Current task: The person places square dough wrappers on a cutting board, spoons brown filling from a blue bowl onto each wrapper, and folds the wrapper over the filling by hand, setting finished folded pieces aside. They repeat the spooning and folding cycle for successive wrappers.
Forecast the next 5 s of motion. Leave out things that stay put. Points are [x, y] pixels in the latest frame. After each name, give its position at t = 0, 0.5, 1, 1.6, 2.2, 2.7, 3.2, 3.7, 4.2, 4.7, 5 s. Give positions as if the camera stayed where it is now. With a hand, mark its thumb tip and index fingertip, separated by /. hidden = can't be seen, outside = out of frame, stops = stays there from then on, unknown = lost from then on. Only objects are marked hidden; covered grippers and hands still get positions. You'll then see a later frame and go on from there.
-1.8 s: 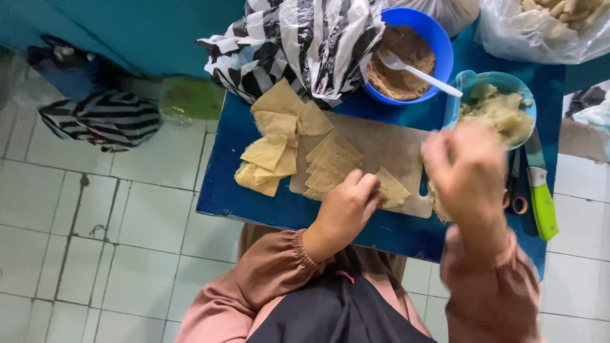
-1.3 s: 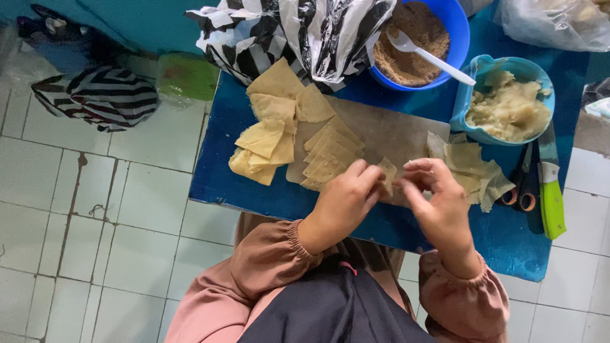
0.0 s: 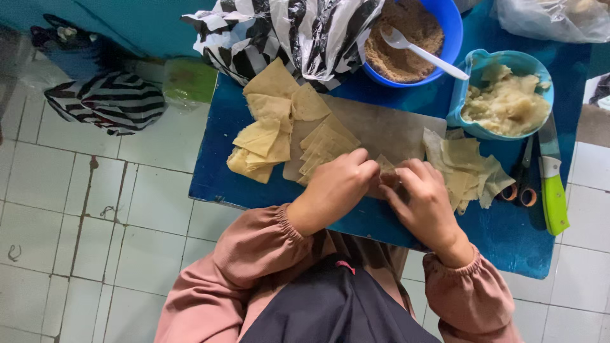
white plastic spoon: [423, 53] [423, 53] [423, 53] [423, 53] [423, 53] [423, 53] [423, 53] [427, 53] [427, 27] [446, 153] [419, 193]
pale yellow dough wrapper: hidden hidden hidden hidden hidden [344, 167] [386, 177] [388, 176] [389, 175] [382, 175] [380, 174]
left hand: [372, 179]/[369, 176] [371, 166]/[372, 161] [381, 188]/[390, 170] [373, 182]/[379, 158] [312, 158]/[311, 140] [321, 158]/[317, 153] [314, 161]/[313, 154] [368, 180]/[361, 176] [370, 180]/[372, 171] [364, 179]/[365, 164] [365, 179]/[367, 161]
right hand: [388, 189]/[388, 179] [392, 177]/[388, 165] [389, 188]/[392, 178] [395, 190]/[392, 169] [472, 100]/[481, 89] [380, 186]/[365, 173] [417, 201]/[406, 188] [449, 62]/[466, 51] [457, 14]/[440, 20] [503, 168]/[480, 159] [456, 209]/[442, 198]

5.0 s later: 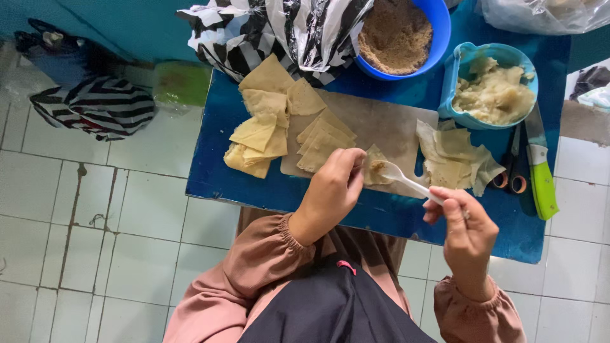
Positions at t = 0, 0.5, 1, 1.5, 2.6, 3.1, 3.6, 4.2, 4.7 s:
white plastic spoon: [414, 185] [422, 172] [414, 28] stops
left hand: [361, 173]/[362, 155] [364, 169]/[366, 154] [370, 173]/[365, 169] [370, 177]/[366, 171] [367, 180]/[377, 170] [366, 189]/[367, 177] [361, 171]/[364, 168] [364, 160]/[367, 149] [358, 170]/[365, 162]
right hand: [450, 199]/[436, 189] [470, 182]/[452, 175] outside [394, 175]/[398, 171] [390, 174]/[396, 162] [386, 179]/[388, 173] [384, 179]/[383, 167] [383, 167]/[384, 161] [382, 178]/[386, 169]

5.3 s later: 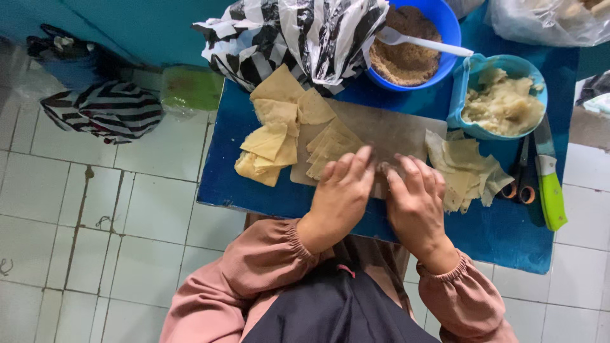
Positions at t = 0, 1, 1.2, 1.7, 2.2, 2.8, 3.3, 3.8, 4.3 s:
white plastic spoon: [423, 43] [423, 43] [423, 43] [423, 43] [422, 37] [439, 39] [432, 183] [399, 197] [414, 42]
pale yellow dough wrapper: hidden [344, 160] [342, 159] [379, 170] [390, 171] stops
left hand: [363, 182]/[373, 153] [325, 147]/[319, 144] [322, 149]/[318, 142] [328, 167]/[334, 148] [369, 179]/[372, 170] [371, 173]/[374, 157] [362, 172]/[365, 155] [367, 170]/[368, 154] [375, 176]/[374, 171]
right hand: [392, 187]/[387, 166] [379, 187]/[365, 173] [373, 182]/[363, 169] [451, 150]/[445, 134] [449, 36]/[453, 34] [475, 31]/[458, 33] [463, 185]/[447, 179] [418, 223]/[403, 211] [439, 68]/[454, 41]

